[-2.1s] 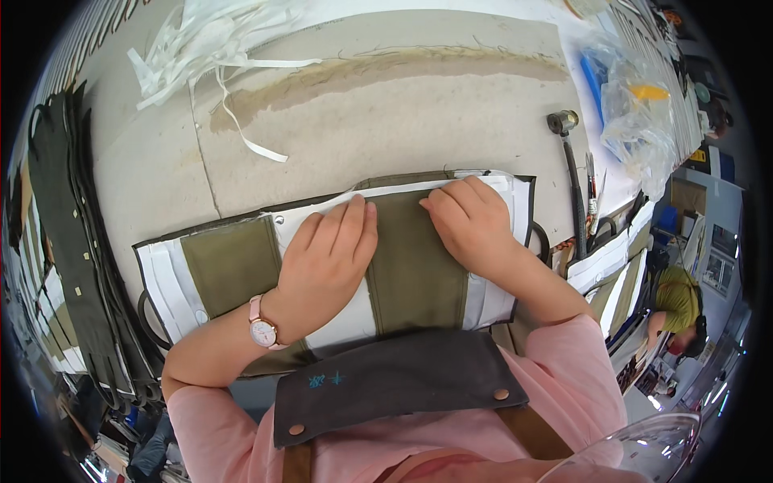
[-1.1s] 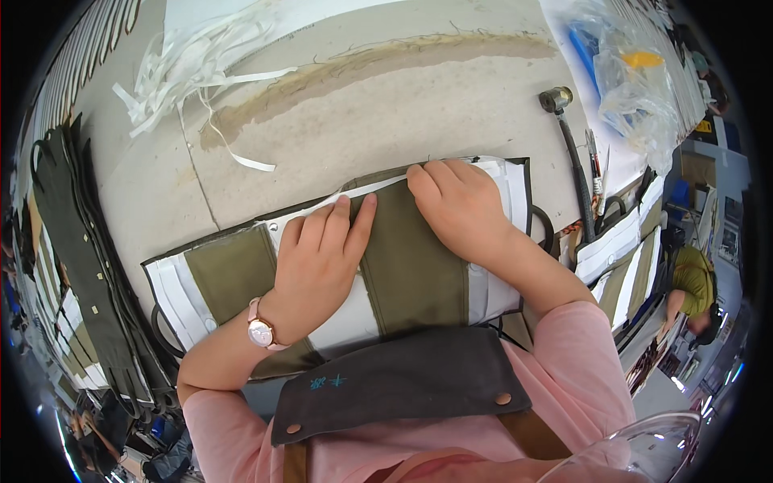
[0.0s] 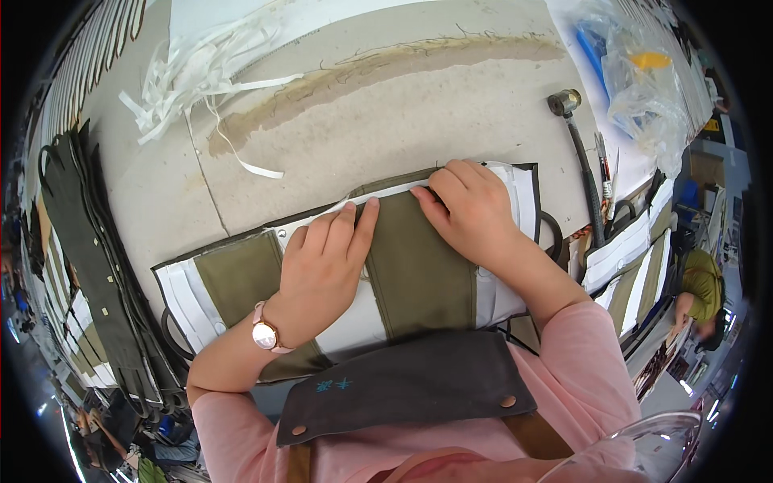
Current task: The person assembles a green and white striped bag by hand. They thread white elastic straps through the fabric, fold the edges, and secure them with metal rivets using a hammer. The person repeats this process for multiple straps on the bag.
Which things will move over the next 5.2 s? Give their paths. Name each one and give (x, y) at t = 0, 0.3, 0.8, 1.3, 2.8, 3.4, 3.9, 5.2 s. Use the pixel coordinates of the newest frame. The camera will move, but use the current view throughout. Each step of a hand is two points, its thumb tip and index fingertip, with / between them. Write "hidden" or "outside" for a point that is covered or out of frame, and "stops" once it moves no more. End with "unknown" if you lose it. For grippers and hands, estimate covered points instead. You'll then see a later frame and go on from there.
green and white striped bag panel: (354, 270) (353, 270) (355, 269) (354, 270) (341, 283) (342, 284) (344, 279) (347, 275)
left hand: (345, 244)/(372, 203) (355, 241)/(373, 200) (365, 243)/(384, 202) (367, 244)/(378, 201) (342, 219)/(340, 195) (351, 230)/(356, 197) (356, 233)/(366, 199) (382, 236)/(378, 198)
right hand: (420, 192)/(439, 194) (426, 192)/(438, 190) (428, 227)/(417, 194) (418, 220)/(405, 190) (385, 196)/(372, 192) (409, 184)/(395, 177) (413, 216)/(396, 203) (429, 213)/(410, 192)

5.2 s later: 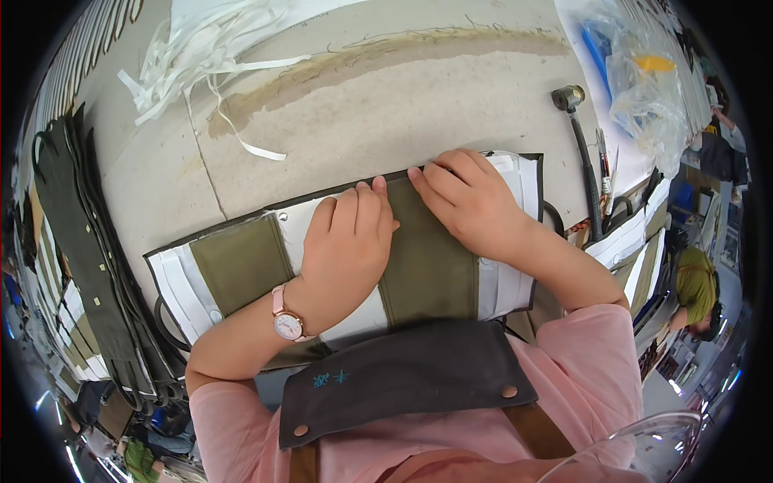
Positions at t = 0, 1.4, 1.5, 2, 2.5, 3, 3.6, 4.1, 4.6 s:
left hand: (384, 222)/(381, 183) (391, 218)/(418, 177) (387, 216)/(410, 177) (421, 212)/(453, 176) (423, 205)/(447, 171) (427, 212)/(438, 171) (418, 201)/(458, 169) (441, 204)/(473, 166) (450, 202)/(477, 168)
right hand: (432, 200)/(414, 178) (461, 196)/(452, 180) (461, 194)/(451, 178) (469, 161)/(463, 154) (470, 169)/(460, 163) (500, 168)/(489, 154) (501, 173)/(491, 156) (505, 180)/(495, 164) (522, 180)/(515, 162)

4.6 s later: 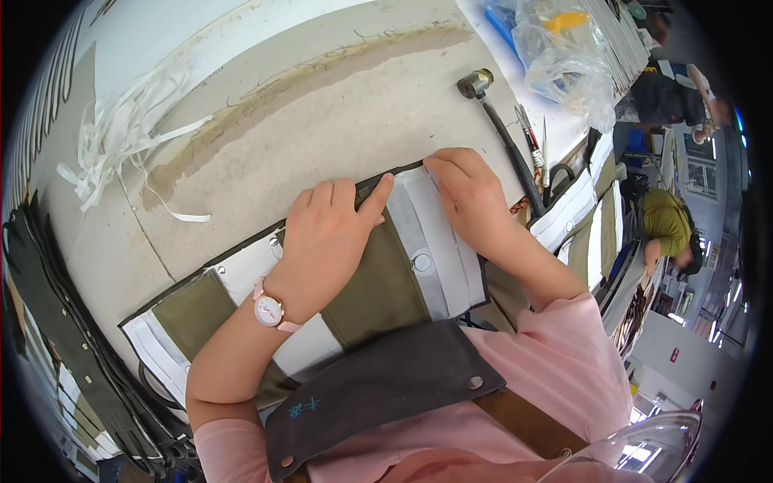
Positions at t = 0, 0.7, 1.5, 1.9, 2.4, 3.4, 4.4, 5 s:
green and white striped bag panel: (287, 298) (287, 292) (309, 286) (301, 297) (306, 291) (325, 282) (322, 287) (317, 288)
black-handled hammer: (505, 135) (500, 128) (473, 181) (482, 166) (475, 117) (335, 217) (250, 252) (164, 296)
left hand: (374, 219)/(391, 180) (375, 216)/(390, 180) (376, 208)/(386, 176) (313, 250)/(321, 209) (279, 268)/(290, 239) (271, 287)/(276, 264) (163, 306)/(161, 301) (124, 300)/(125, 303)
right hand: (443, 179)/(430, 163) (493, 135)/(495, 118) (467, 181)/(485, 183) (472, 171)/(498, 178) (466, 140)/(479, 161) (342, 224)/(378, 208) (248, 261)/(277, 242) (172, 295)/(191, 273)

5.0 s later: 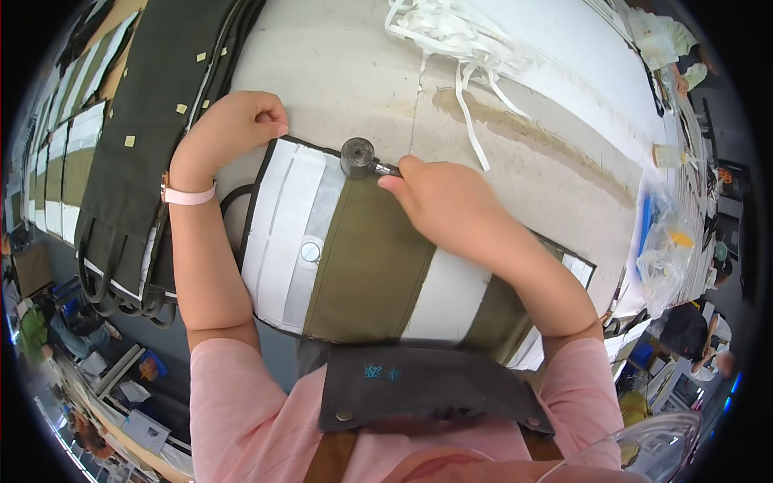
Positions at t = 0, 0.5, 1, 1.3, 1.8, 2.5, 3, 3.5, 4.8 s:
green and white striped bag panel: (457, 280) (458, 275) (456, 281) (440, 266) (446, 267) outside (431, 219) (432, 227) (424, 247)
black-handled hammer: (393, 173) (450, 135) (378, 153) (523, 203) (617, 247) (611, 281) stops
left hand: (280, 125)/(274, 128) (282, 136)/(276, 137) (288, 135)/(286, 135) (286, 134)/(278, 125) (182, 279)/(186, 268) unknown
right hand: (385, 178)/(416, 182) (439, 154)/(470, 169) (371, 170)/(402, 174) (520, 212)/(528, 217) (609, 250)/(622, 240) (603, 262)/(624, 240) (643, 268)/(619, 234) (594, 247)/(594, 232) (529, 217)/(565, 195)

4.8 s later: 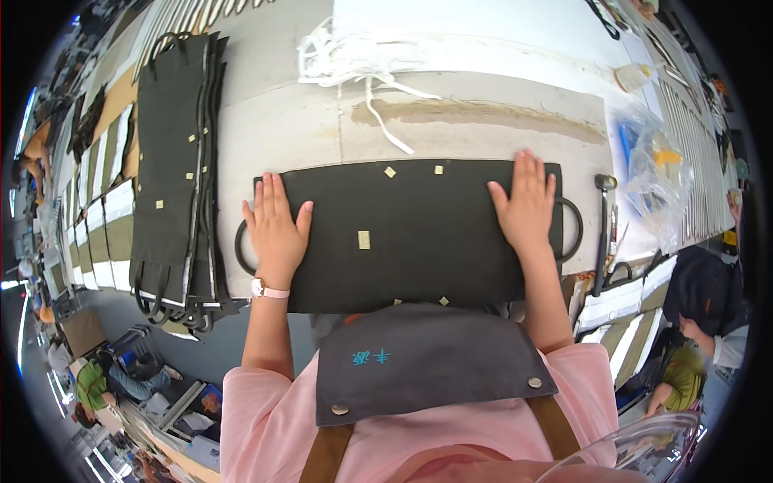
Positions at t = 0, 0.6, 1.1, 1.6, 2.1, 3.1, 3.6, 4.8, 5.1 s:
green and white striped bag panel: (408, 234) (409, 227) (421, 220) (218, 220) (175, 163) (170, 178) stops
green and white striped bag panel: (616, 342) (616, 342) hidden hidden hidden (599, 357) (586, 345) (679, 386) (544, 291)
left hand: (308, 204)/(273, 175) (241, 233)/(229, 212) (252, 247)/(246, 228) (132, 363)/(117, 338) (157, 349)/(171, 349) (205, 191)/(205, 193) (319, 124)/(322, 127) (406, 210)/(457, 187) (321, 204)/(310, 179)
right hand: (492, 183)/(523, 153) (553, 214)/(570, 198) (592, 213)/(592, 217) outside outside (600, 299)/(611, 301) (613, 295)/(630, 300) (640, 466)/(650, 453) (590, 336)/(573, 330)

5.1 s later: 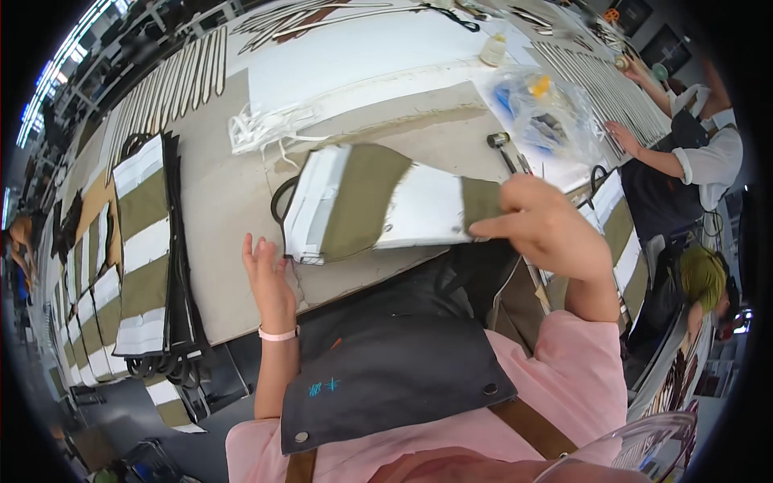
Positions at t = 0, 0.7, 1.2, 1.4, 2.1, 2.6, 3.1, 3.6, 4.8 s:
green and white striped bag panel: (425, 208) (404, 243) (340, 262) (352, 268) (358, 270) (363, 267) stops
bundle of white strips: (266, 129) (266, 129) (266, 129) (266, 129) (266, 129) (262, 122) (284, 128) (340, 208) (261, 210)
left hand: (260, 243)/(251, 233) (223, 267)/(225, 246) (200, 311)/(198, 296) (205, 307)/(205, 293) (335, 224)/(343, 203) (258, 137)/(264, 138) (247, 141)/(282, 117) (264, 203)/(337, 169) (208, 234)/(230, 186)
right hand: (509, 232)/(480, 229) (514, 233)/(496, 188) (491, 246)/(481, 240) (504, 271)/(497, 256) (522, 294)/(525, 294) (286, 126)/(280, 115) (359, 170)/(352, 154) (404, 182)/(394, 168) (349, 258)/(351, 238)

